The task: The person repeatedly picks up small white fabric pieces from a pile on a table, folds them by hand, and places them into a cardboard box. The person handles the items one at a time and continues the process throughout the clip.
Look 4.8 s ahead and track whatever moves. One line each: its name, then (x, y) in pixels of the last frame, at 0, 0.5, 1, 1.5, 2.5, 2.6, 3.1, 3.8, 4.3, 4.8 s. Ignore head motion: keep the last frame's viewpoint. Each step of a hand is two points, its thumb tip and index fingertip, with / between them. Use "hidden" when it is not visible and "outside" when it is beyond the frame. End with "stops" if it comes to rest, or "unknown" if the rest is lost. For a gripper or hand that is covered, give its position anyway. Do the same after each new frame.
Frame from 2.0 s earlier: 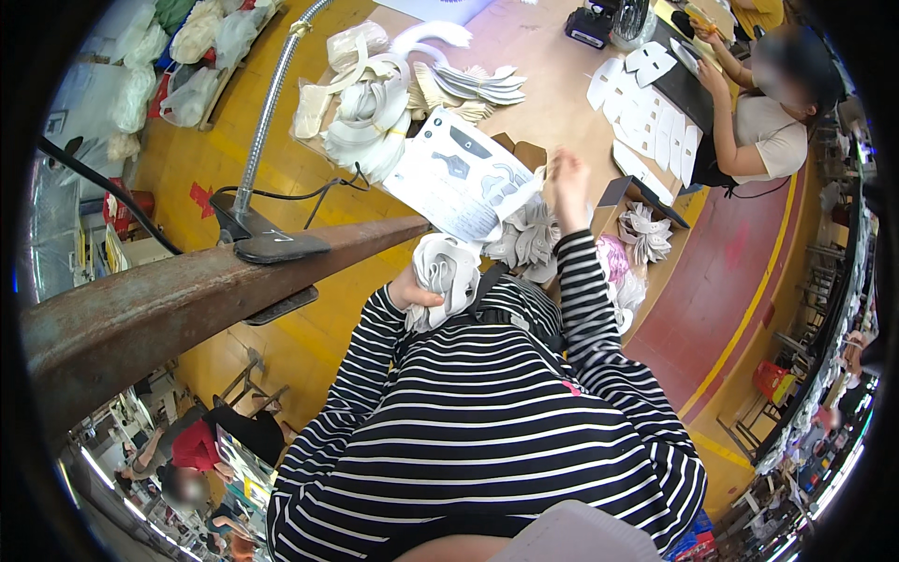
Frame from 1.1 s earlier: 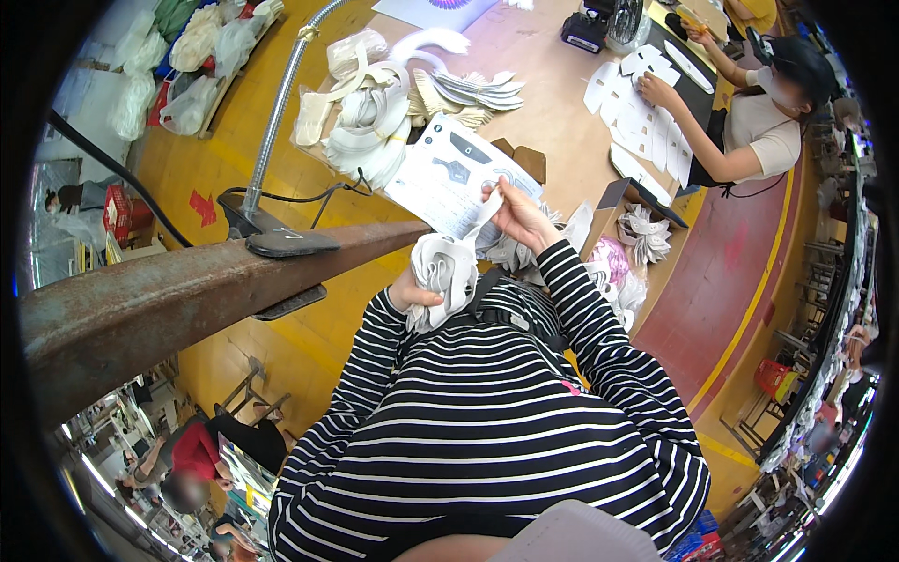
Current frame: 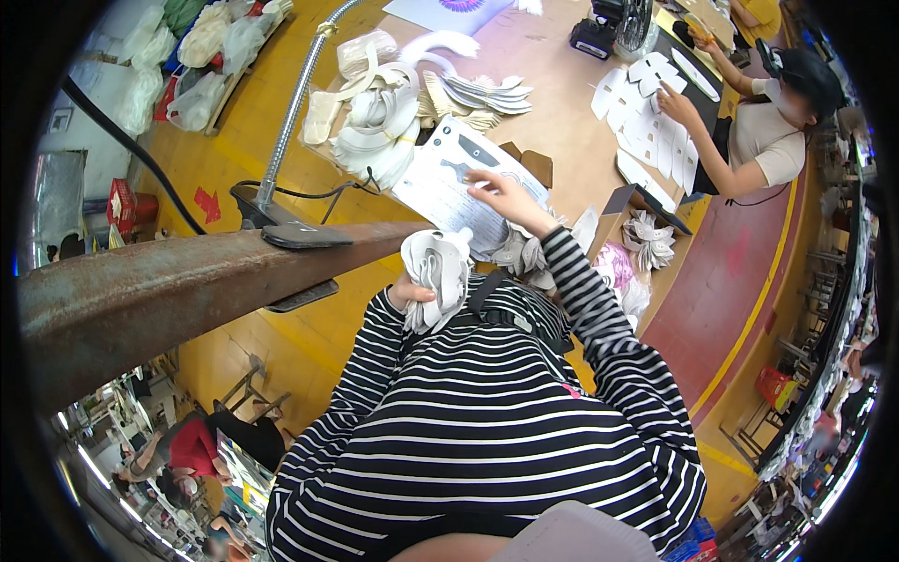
bundle of white fabric pieces: (435, 275) (434, 263) (440, 265) (517, 238) (518, 264) (517, 261) (524, 230) (495, 204) (479, 207) (460, 226)
white U-shaped fabric piece: hidden (514, 205) (599, 159) stops
white U-shaped fabric piece: hidden hidden hidden hidden (571, 272) (575, 274) (612, 257) (549, 231) (604, 246) (616, 159)
left hand: (431, 295)/(454, 257) (422, 273)/(459, 238) (429, 274)/(459, 254) (502, 232)/(533, 219) (507, 233)/(545, 227) (507, 231)/(545, 223) (497, 204)/(551, 199) (460, 171)/(517, 162) (426, 185)/(500, 173) (422, 208)/(485, 200)
right hand: (473, 196)/(469, 183) (531, 178)/(524, 172) (582, 174)/(587, 169) (557, 231)/(564, 207) (556, 281)/(550, 275) (560, 281)/(554, 277) (608, 265)/(606, 258) (543, 250)/(547, 229) (615, 251)/(616, 252) (616, 159)/(619, 137)

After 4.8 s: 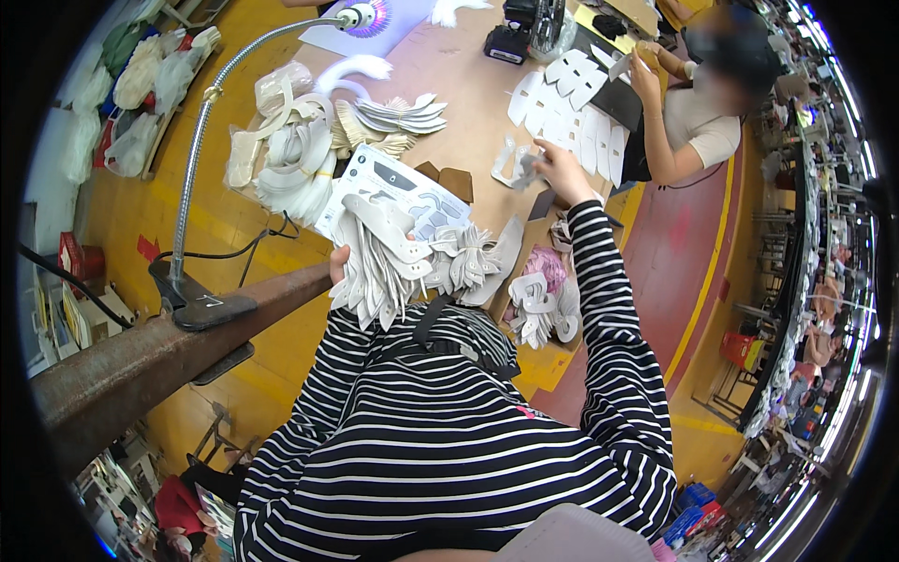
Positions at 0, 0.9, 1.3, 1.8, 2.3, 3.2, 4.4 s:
bundle of white fabric pieces: (379, 259) (410, 266) (436, 278) (441, 295) (432, 287) (392, 277) (449, 310)
white U-shaped fabric piece: (528, 167) (498, 174) (498, 174) (498, 174) (498, 174) hidden hidden
white U-shaped fabric piece: hidden hidden (454, 250) (446, 268) (450, 306) (510, 167) (501, 180)
left hand: (338, 247)/(401, 227) (380, 259)/(410, 233) (411, 262)/(448, 245) (428, 285)/(462, 261) (398, 257)/(453, 240) (339, 255)/(393, 231) (430, 300)/(469, 275)
right hand: (533, 164)/(535, 142) (476, 196)/(474, 180) (474, 263)/(469, 248) (467, 276)/(462, 257) (469, 302)/(460, 286) (505, 183)/(510, 173) (488, 274)/(480, 272)

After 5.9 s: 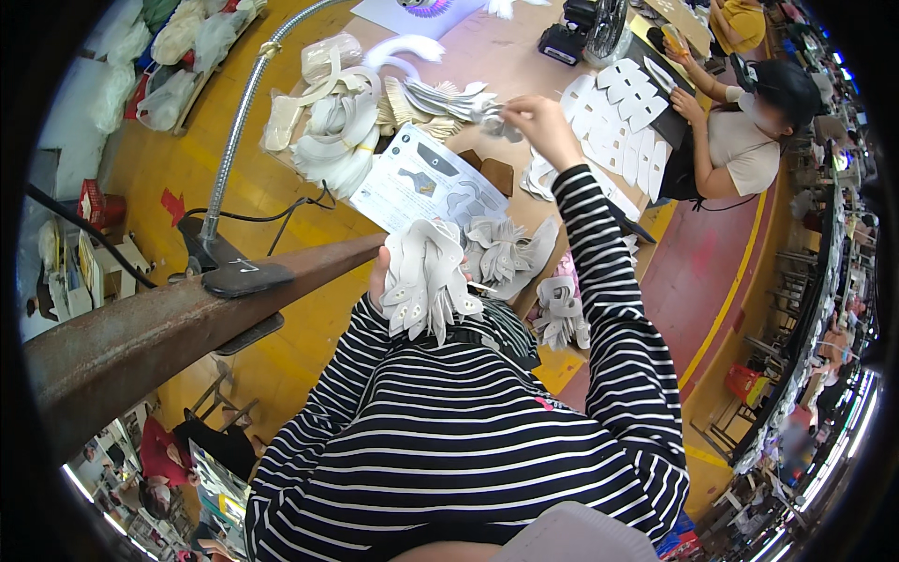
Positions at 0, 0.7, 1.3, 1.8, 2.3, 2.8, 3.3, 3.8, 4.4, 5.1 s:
bundle of white fabric pieces: (426, 277) (410, 271) (404, 228) (438, 263) (410, 274) (393, 243) (373, 240) (384, 244) (407, 273) (452, 271)
white U-shaped fabric piece: (496, 121) (438, 126) (443, 148) (567, 179) (554, 171) (562, 175) (562, 175) hidden hidden hidden
white U-shaped fabric piece: hidden hidden hidden hidden hidden (455, 191) (495, 189) (568, 157) (551, 169) (554, 177)
left hand: (372, 248)/(441, 231) (356, 244)/(420, 219) (359, 202)/(413, 167) (390, 217)/(470, 208) (357, 230)/(422, 205) (444, 242)/(422, 174) (411, 212)/(393, 166) (435, 229)/(413, 179) (413, 239)/(435, 222) (436, 218)/(489, 224)
right hand: (509, 111)/(507, 106) (435, 105)/(433, 104) (472, 139)/(457, 135) (609, 171)/(602, 161) (579, 167)/(573, 158) (463, 204)/(468, 180) (500, 207)/(506, 207) (583, 159)/(584, 138) (538, 197)/(534, 192) (548, 211)/(541, 202)

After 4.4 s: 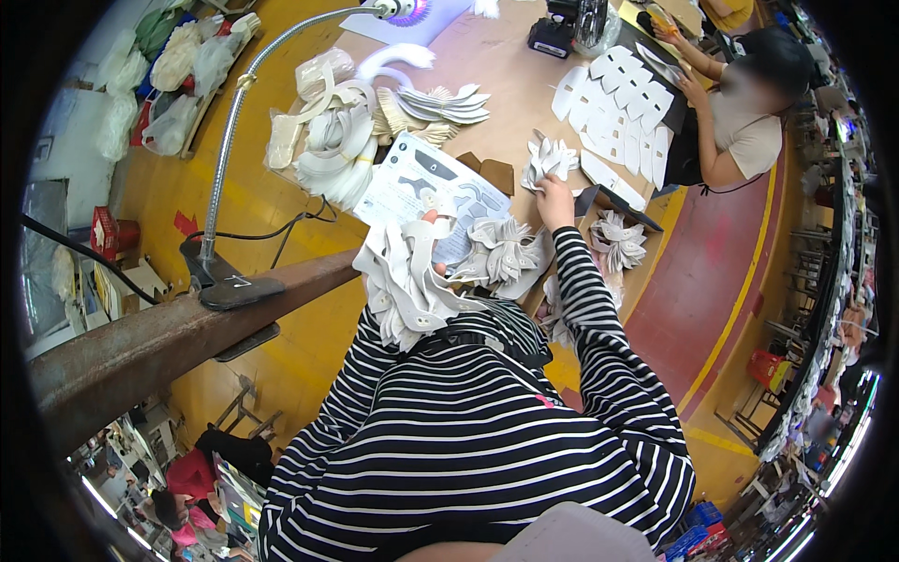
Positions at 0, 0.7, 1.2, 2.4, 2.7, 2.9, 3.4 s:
bundle of white fabric pieces: (409, 278) (450, 274) (467, 294) (429, 283) (451, 288) (457, 292) (452, 297)
white U-shaped fabric piece: hidden hidden (483, 277) (542, 160) (536, 178) stops
left hand: (411, 245)/(434, 227) (429, 223)/(484, 224) (465, 253)/(495, 249) (399, 255)/(437, 239) (426, 258)/(463, 243) (437, 264)/(473, 247) (437, 273)/(473, 259)
right hand: (538, 193)/(533, 188) (539, 206)/(531, 197) (487, 247)/(502, 236) (531, 186)/(535, 182) (494, 231)/(494, 214) (489, 263)/(492, 250) (478, 271)/(476, 255)

